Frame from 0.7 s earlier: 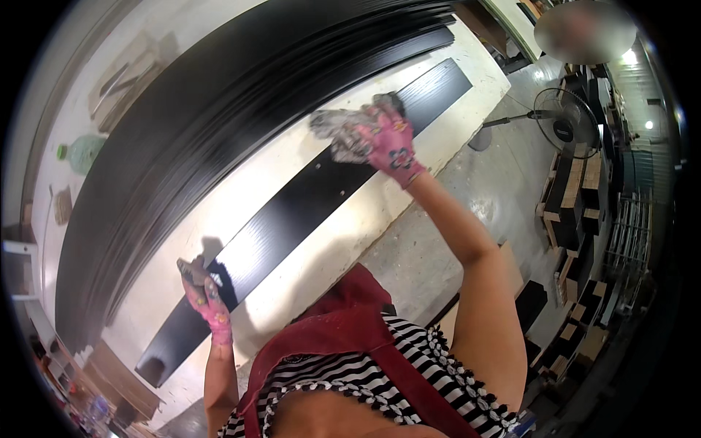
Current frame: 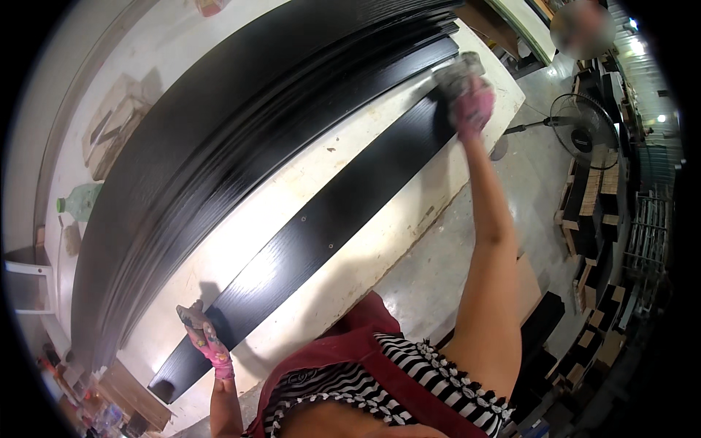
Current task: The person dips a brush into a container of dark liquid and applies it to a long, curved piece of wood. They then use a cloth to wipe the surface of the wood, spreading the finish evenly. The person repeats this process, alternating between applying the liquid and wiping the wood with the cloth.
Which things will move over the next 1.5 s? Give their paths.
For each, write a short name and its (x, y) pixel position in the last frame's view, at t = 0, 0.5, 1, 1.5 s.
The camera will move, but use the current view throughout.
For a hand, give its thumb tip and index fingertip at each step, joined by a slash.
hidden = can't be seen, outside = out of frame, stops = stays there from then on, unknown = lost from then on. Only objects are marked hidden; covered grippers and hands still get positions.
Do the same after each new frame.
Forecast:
gray stained cloth: (458, 74) (461, 79) (466, 75) (263, 278)
right hand: (463, 85)/(467, 76) (446, 87)/(447, 76) (473, 91)/(477, 80) (261, 310)/(243, 298)

